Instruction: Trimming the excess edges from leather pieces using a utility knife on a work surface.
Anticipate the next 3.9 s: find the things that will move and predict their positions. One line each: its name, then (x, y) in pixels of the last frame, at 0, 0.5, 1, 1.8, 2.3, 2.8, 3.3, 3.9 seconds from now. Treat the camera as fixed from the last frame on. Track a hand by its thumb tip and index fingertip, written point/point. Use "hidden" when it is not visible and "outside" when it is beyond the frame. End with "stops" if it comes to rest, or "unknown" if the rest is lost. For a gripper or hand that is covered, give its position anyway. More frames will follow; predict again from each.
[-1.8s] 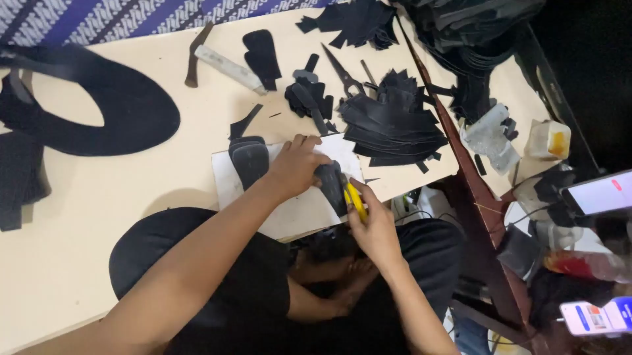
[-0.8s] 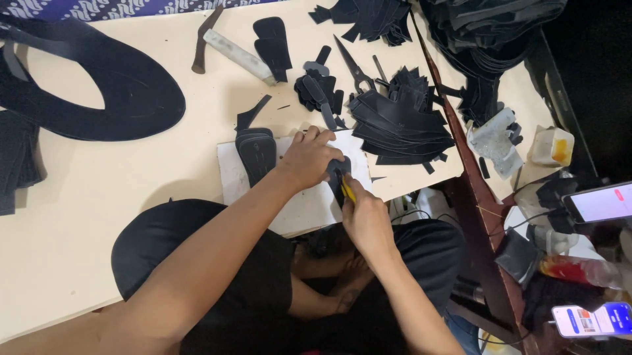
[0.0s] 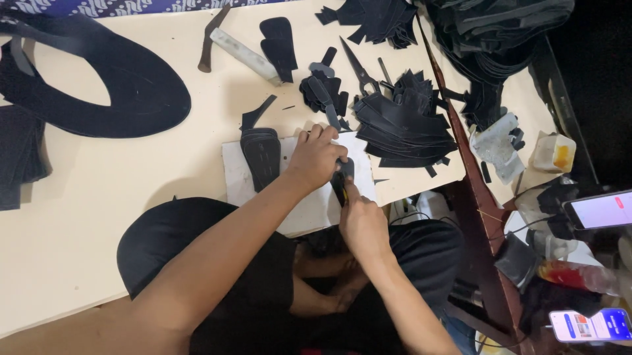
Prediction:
yellow utility knife: (346, 194) (347, 200) (348, 200) (356, 192) (350, 192) (351, 200) (369, 199) (399, 175)
black tapered leather piece: (342, 179) (342, 180) (342, 180) (343, 180) (342, 179) (344, 181) (346, 182) (373, 166)
left hand: (338, 167)/(343, 163) (337, 166)/(343, 162) (337, 173)/(343, 162) (335, 182)/(345, 162) (343, 162)/(340, 161) (342, 162)/(339, 161) (339, 179)/(328, 155) (374, 161)/(366, 157)
right hand: (351, 208)/(349, 182) (352, 213)/(351, 187) (352, 212)/(352, 188) (357, 203)/(357, 178) (353, 205)/(355, 180) (353, 213)/(356, 187) (364, 209)/(372, 191) (383, 167)/(383, 165)

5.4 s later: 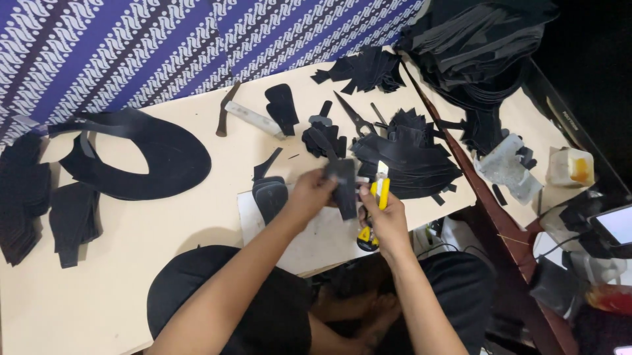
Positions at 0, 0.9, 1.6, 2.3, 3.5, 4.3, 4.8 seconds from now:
yellow utility knife: (376, 204) (378, 244) (383, 236) (354, 232) (347, 229) (346, 232) (348, 237)
black tapered leather piece: (343, 185) (284, 118) stops
black tapered leather piece: (271, 200) (275, 207) (340, 223) stops
left hand: (338, 178)/(338, 180) (272, 198)/(267, 171) (336, 204)/(342, 188) (334, 220)/(343, 196) (337, 204)/(341, 196) (337, 204)/(339, 200) (338, 215)/(341, 196)
right hand: (359, 187)/(359, 197) (363, 237)/(359, 231) (378, 245)/(385, 220) (354, 245)/(351, 220) (351, 240)/(347, 217) (352, 247)/(349, 223) (352, 250)/(351, 226)

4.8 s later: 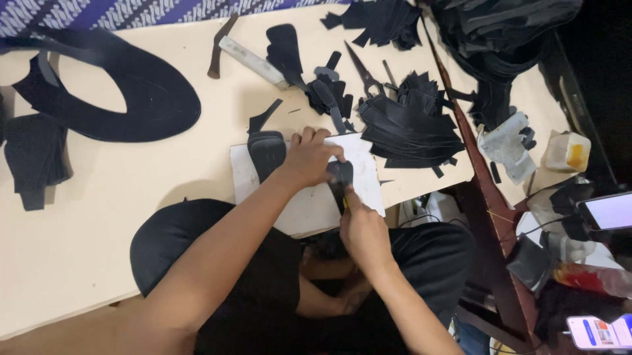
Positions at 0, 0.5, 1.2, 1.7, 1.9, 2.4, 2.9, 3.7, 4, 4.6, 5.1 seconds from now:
yellow utility knife: (347, 201) (354, 193) (348, 191) (349, 200) (350, 204) (351, 202) (380, 200) (373, 171) (395, 167) (368, 188) (370, 185)
black tapered leather piece: (286, 65) (286, 65) (286, 65) (286, 65) (286, 65) (286, 65) (286, 65) (283, 53) (339, 84) (343, 194) (356, 157)
black tapered leather piece: (340, 182) (339, 183) (340, 183) (341, 184) (342, 184) (341, 183) (341, 171) (352, 159) (360, 159) (354, 155) (353, 174)
left hand: (336, 177)/(341, 158) (332, 180)/(340, 162) (341, 166)/(339, 162) (342, 167)/(340, 162) (341, 167)/(340, 161) (334, 173)/(331, 161) (330, 136)/(322, 130) (270, 53)/(275, 52) (339, 141)/(345, 119) (356, 199)/(351, 197) (352, 165)/(349, 169)
right hand: (350, 215)/(350, 191) (355, 205)/(354, 178) (352, 204)/(351, 178) (352, 214)/(354, 187) (352, 216)/(354, 189) (351, 217)/(353, 188) (375, 203)/(382, 183) (353, 180)/(373, 171) (376, 156)/(378, 162) (352, 181)/(354, 185) (355, 176)/(356, 182)

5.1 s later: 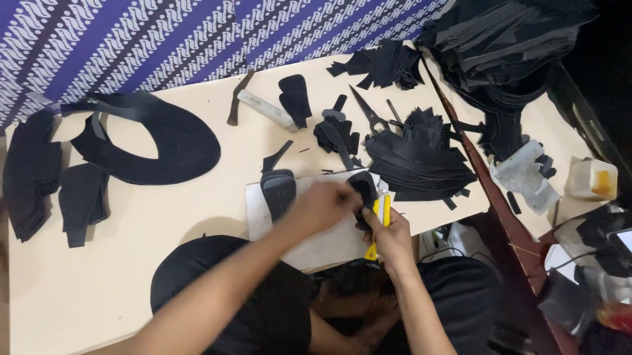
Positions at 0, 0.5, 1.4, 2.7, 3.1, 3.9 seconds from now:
yellow utility knife: (380, 219) (366, 219) (385, 194) (388, 208) (399, 221) (394, 225)
black tapered leather piece: (361, 209) (347, 204) (353, 214) (353, 214) (353, 214) (365, 217)
black tapered leather piece: (295, 106) (298, 101) (355, 164) (313, 142) (296, 96) (296, 96)
left hand: (357, 200)/(356, 204) (291, 114)/(287, 113) (360, 180)/(354, 185) (311, 143)/(303, 143) (339, 184)/(326, 164) (363, 227)/(365, 215)
right hand: (364, 211)/(366, 216) (347, 226)/(366, 213) (364, 186)/(370, 181) (373, 193)/(370, 195) (377, 220)/(383, 215) (374, 218)/(379, 214)

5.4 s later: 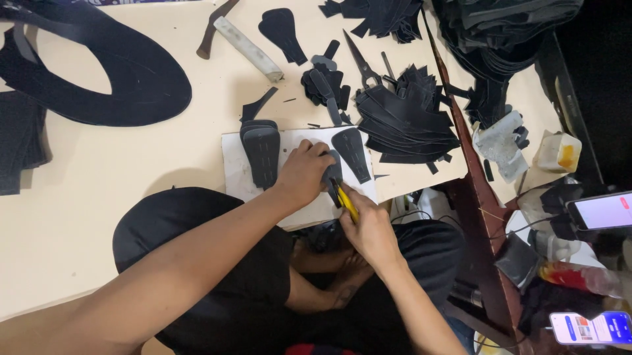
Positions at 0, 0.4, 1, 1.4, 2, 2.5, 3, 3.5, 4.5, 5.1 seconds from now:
yellow utility knife: (347, 202) (345, 201) (339, 199) (341, 203) (342, 207) (352, 202) (349, 202) (343, 199) (346, 207) (382, 194)
black tapered leather piece: (332, 176) (332, 175) (333, 176) (333, 176) (334, 177) (334, 176) (333, 177) (333, 177) (334, 178) (356, 183)
left hand: (324, 185)/(330, 167) (325, 176)/(329, 167) (325, 174)/(328, 167) (324, 175)/(328, 168) (324, 176)/(328, 168) (324, 187)/(329, 168) (325, 186)/(330, 168) (331, 171)/(329, 165) (330, 172)/(327, 160) (356, 174)/(354, 161)
right hand: (345, 211)/(339, 184) (344, 209)/(338, 183) (347, 214)/(341, 187) (346, 217)/(341, 190) (347, 223)/(342, 194) (349, 209)/(344, 181) (349, 212)/(344, 185) (348, 209)/(343, 184) (349, 223)/(346, 192) (370, 181)/(369, 177)

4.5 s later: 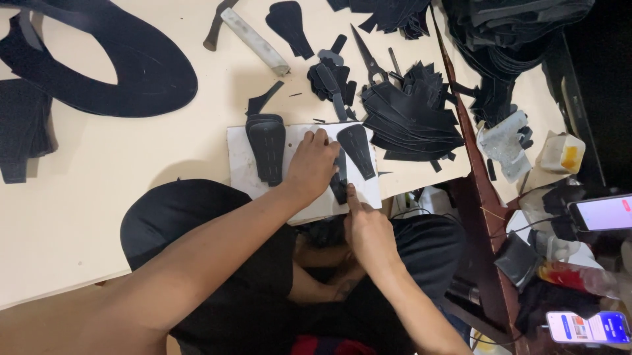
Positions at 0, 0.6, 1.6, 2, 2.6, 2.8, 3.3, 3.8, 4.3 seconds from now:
yellow utility knife: (350, 202) (386, 190) (391, 168) (382, 172) (353, 202) (349, 200) (345, 195) (339, 192) (339, 199)
black tapered leather piece: (339, 174) (358, 177) (370, 150) (343, 153) (331, 158) stops
left hand: (334, 167)/(331, 155) (361, 170)/(359, 157) (365, 163)/(364, 165) (338, 165)/(336, 162) (324, 175)/(328, 159) (324, 175)/(327, 159) (322, 173)/(326, 159) (327, 166)/(326, 157) (328, 166)/(327, 158)
right hand: (352, 219)/(350, 187) (375, 177)/(374, 173) (374, 164)/(380, 159) (370, 164)/(376, 154) (350, 212)/(346, 184) (345, 210)/(340, 183) (343, 205)/(339, 179) (343, 204)/(339, 180) (343, 213)/(341, 186)

